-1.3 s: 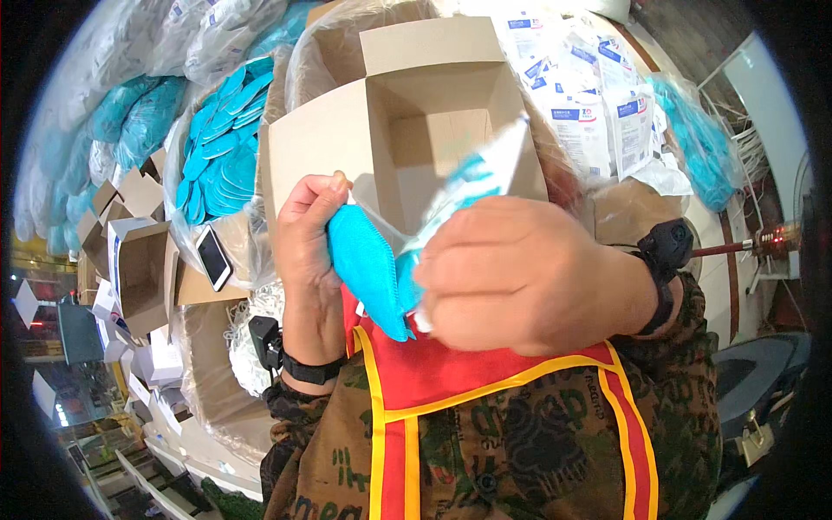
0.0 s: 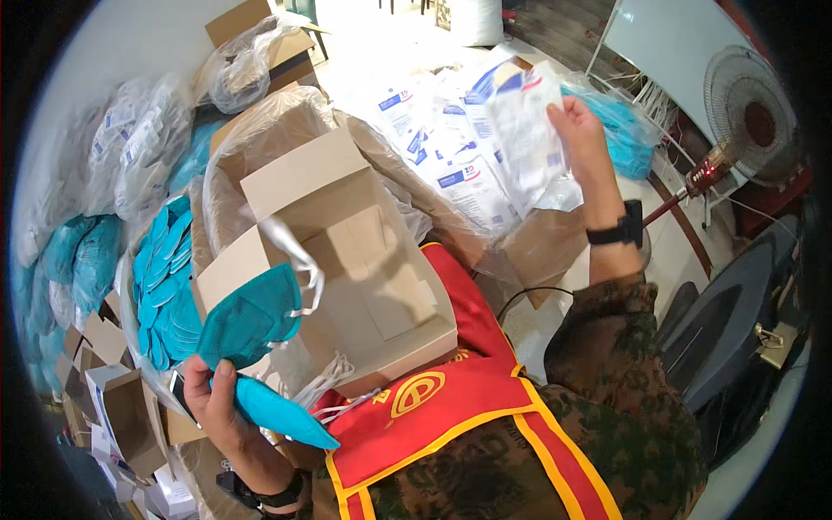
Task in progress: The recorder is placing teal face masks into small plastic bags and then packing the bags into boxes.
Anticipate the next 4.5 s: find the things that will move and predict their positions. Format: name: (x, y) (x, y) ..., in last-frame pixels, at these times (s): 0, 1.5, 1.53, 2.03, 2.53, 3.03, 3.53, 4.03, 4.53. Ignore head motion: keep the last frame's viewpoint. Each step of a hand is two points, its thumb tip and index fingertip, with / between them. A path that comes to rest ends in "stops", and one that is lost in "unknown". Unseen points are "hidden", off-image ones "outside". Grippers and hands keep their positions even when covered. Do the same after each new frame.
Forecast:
stack of teal face masks: (257, 357) (278, 328) (280, 327) (305, 332) (282, 356) (288, 380) (243, 364) (227, 348) (202, 404)
bunch of white elastic mask straps: (318, 383) (337, 348) (337, 346) (336, 345) (336, 345) (327, 378) (316, 391) (305, 382) (289, 381)
left hand: (225, 361)/(218, 358) (247, 334)/(241, 326) (246, 334)/(241, 324) (270, 329)/(260, 318) (233, 340)/(226, 323) (191, 343)/(236, 321) (154, 352)/(186, 336) (149, 338)/(171, 319) (138, 361)/(161, 371)
right hand: (542, 113)/(543, 105) (449, 186)/(438, 172) (448, 182)/(439, 167) (408, 169)/(388, 140) (292, 327)/(259, 300) (303, 351)/(276, 334) (319, 354)/(324, 355) (326, 353)/(328, 344) (343, 314)/(350, 327)

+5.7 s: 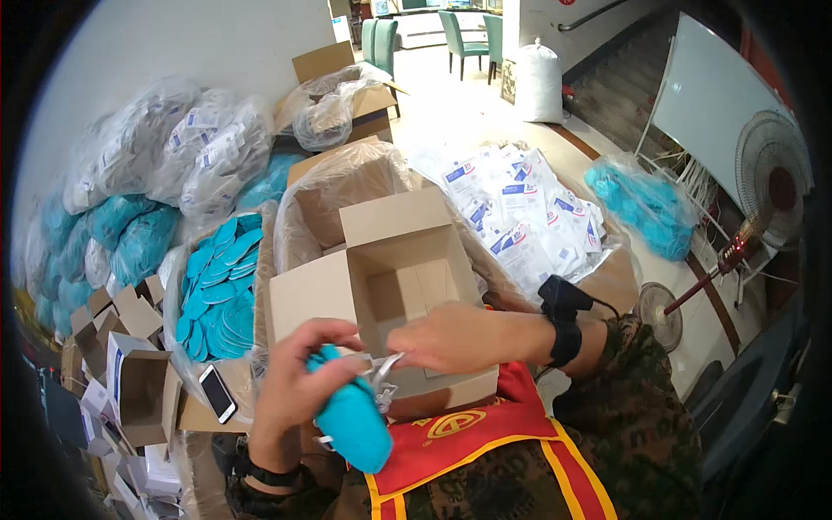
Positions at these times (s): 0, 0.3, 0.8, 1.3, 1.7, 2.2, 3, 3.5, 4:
stack of teal face masks: (351, 416) (365, 437) (320, 452) (323, 430) (328, 404) (364, 337) (393, 276) (373, 306) (425, 360)
bunch of white elastic mask straps: (381, 377) (402, 379) (330, 399) (350, 399) (359, 373) (371, 395) (426, 366) (399, 362) (418, 430)
left hand: (354, 358)/(353, 340) (393, 389)/(383, 384) (310, 406)/(293, 417) (315, 368)/(303, 372) (300, 331)/(304, 321) (285, 279)/(296, 277) (371, 326)/(337, 280) (348, 336)/(361, 308) (408, 419)/(407, 391)
right hand: (401, 364)/(411, 351) (432, 369)/(435, 357) (552, 350)/(554, 349) (603, 360)/(607, 361) (596, 331)/(594, 337) (393, 389)/(373, 299) (418, 269)/(399, 235) (409, 367)/(383, 359) (418, 451)/(403, 437)

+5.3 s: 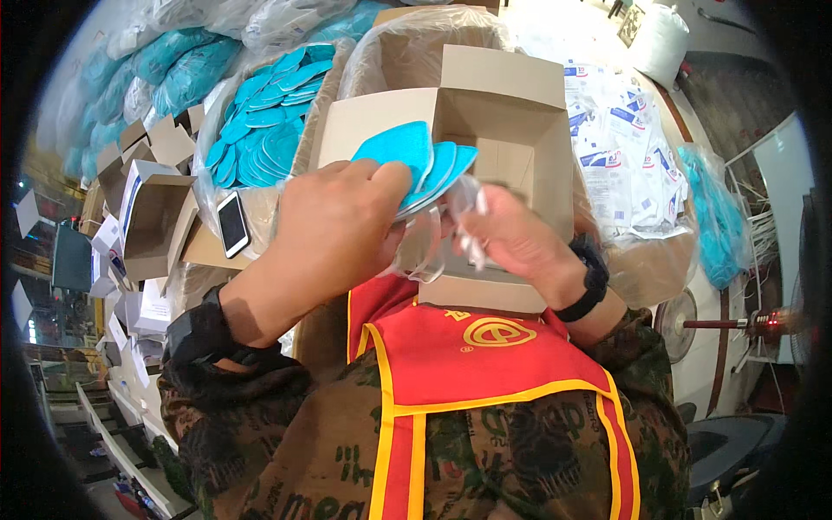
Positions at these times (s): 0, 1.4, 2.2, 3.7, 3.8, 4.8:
stack of teal face masks: (410, 166) (448, 207) (469, 236) (374, 381) (373, 383) (446, 247)
bunch of white elastic mask straps: (445, 237) (464, 296) (462, 300) (599, 410) (603, 410) (497, 250)
left hand: (389, 222)/(384, 195) (432, 238)/(430, 201) (433, 239)/(457, 227) (314, 420)/(319, 416) (313, 423)/(317, 417) (410, 278)/(420, 264)
right hand: (454, 212)/(433, 206) (470, 226)/(447, 187) (478, 195)/(444, 192) (602, 428)/(588, 410) (606, 425)/(589, 410) (481, 284)/(480, 244)

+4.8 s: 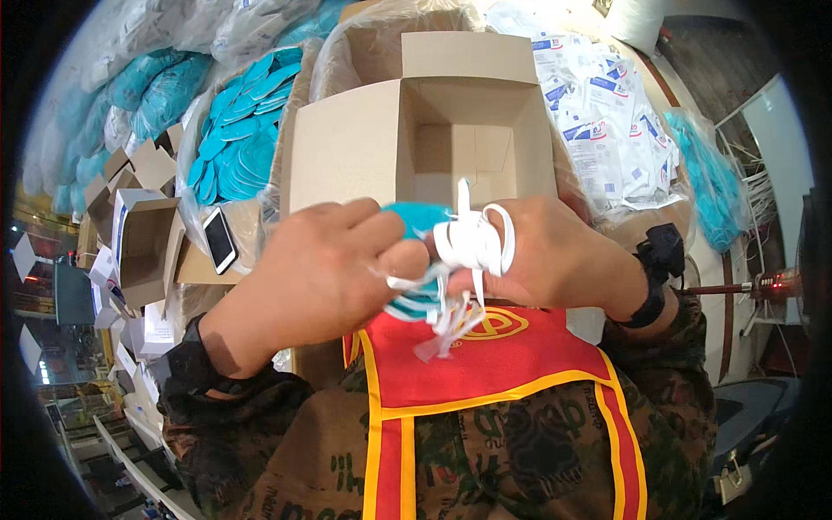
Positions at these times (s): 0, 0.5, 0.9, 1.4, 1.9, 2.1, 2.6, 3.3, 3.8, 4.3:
stack of teal face masks: (416, 247) (242, 267) (335, 188) (377, 197) (429, 342) (392, 379) (301, 233) (250, 165) stops
bunch of white elastic mask straps: (471, 244) (641, 264) (507, 183) (473, 260) (494, 359) (564, 365) (570, 249) (515, 234) (373, 216) (315, 277)
left hand: (383, 283)/(387, 270) (244, 310)/(224, 295) (281, 233)/(271, 223) (352, 236)/(355, 217) (378, 391)/(385, 378) (335, 416)/(337, 405) (273, 224)/(271, 204) (243, 182)/(245, 188) (401, 257)/(357, 193) (288, 285)/(282, 259)
right hand: (455, 283)/(453, 239) (637, 287)/(622, 276) (506, 155)/(481, 164) (457, 300)/(426, 282) (508, 391)/(514, 357) (563, 412)/(551, 384) (574, 244)/(562, 227) (510, 223)/(500, 217) (367, 225)/(348, 205) (354, 323)/(320, 285)

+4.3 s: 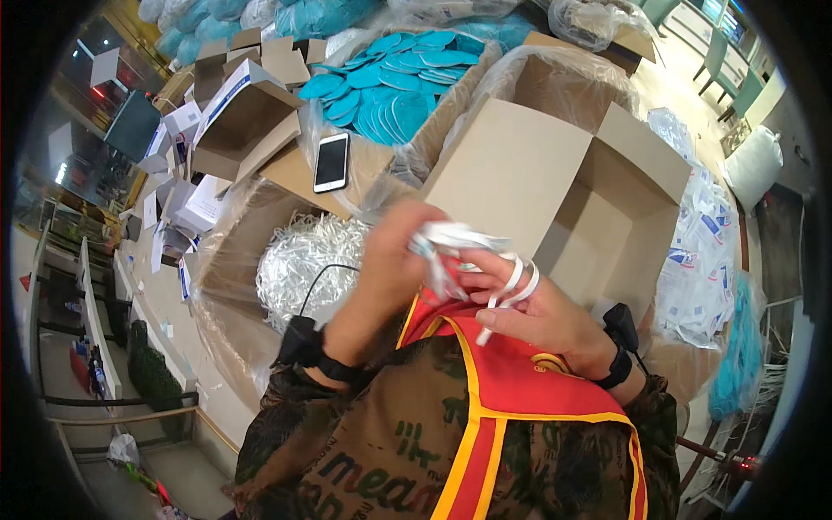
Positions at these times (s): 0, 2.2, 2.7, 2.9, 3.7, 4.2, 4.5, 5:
open empty cardboard box: (585, 221) (580, 190) (218, 19) (159, 52) (187, 93) hidden hidden hidden
left hand: (420, 244)/(434, 219) (496, 257)/(478, 206) (182, 75)/(197, 61) (211, 52)/(229, 44) (476, 224)/(471, 227) (487, 192)/(483, 190) (494, 178)/(496, 168) (489, 191)/(487, 184)
right hand: (484, 313)/(464, 264) (563, 328)/(560, 309) (566, 307)/(551, 290) (558, 306)/(548, 289) (569, 304)/(571, 300) (601, 175)/(607, 176) (567, 180)/(572, 178) (552, 216)/(558, 202)

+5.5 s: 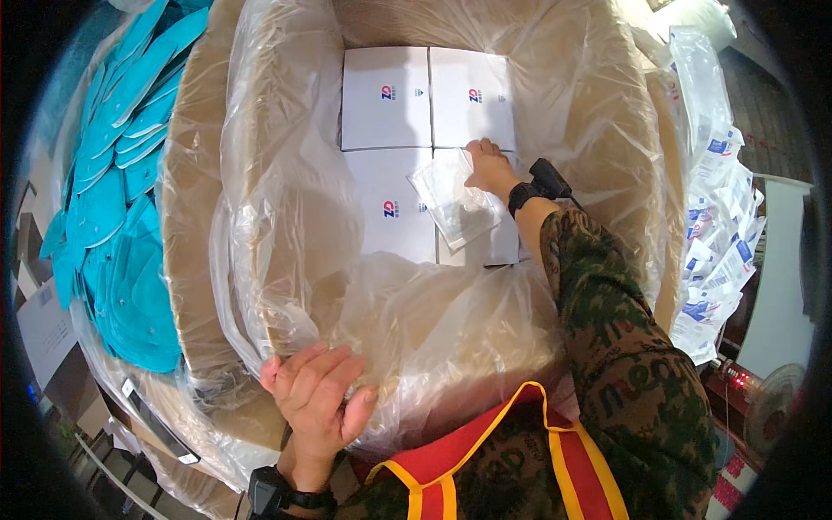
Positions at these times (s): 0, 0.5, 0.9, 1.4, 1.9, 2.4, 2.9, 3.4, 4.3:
small translucent white plastic bag: (456, 198) (454, 199) (453, 199) (453, 194) (457, 194) (453, 180) (474, 186) (512, 142) outside
closed white box with ZD logo: (477, 208) (477, 208) (476, 207) (477, 207) (477, 205) (477, 200) (491, 202) (533, 172) hidden
left hand: (369, 385)/(358, 365) (367, 386)/(356, 367) (369, 391)/(356, 372) (369, 392)/(353, 373) (369, 390)/(355, 372) (368, 389)/(356, 371) (366, 374)/(356, 355) (364, 372)/(353, 357) (351, 373)/(345, 355)
right hand: (470, 185)/(473, 150) (461, 168)/(474, 154) (459, 173)/(472, 159) (458, 161)/(469, 153) (464, 163)/(470, 148) (464, 147)/(478, 144) (485, 147)/(497, 142) (536, 62)/(533, 67) outside/(626, 477)

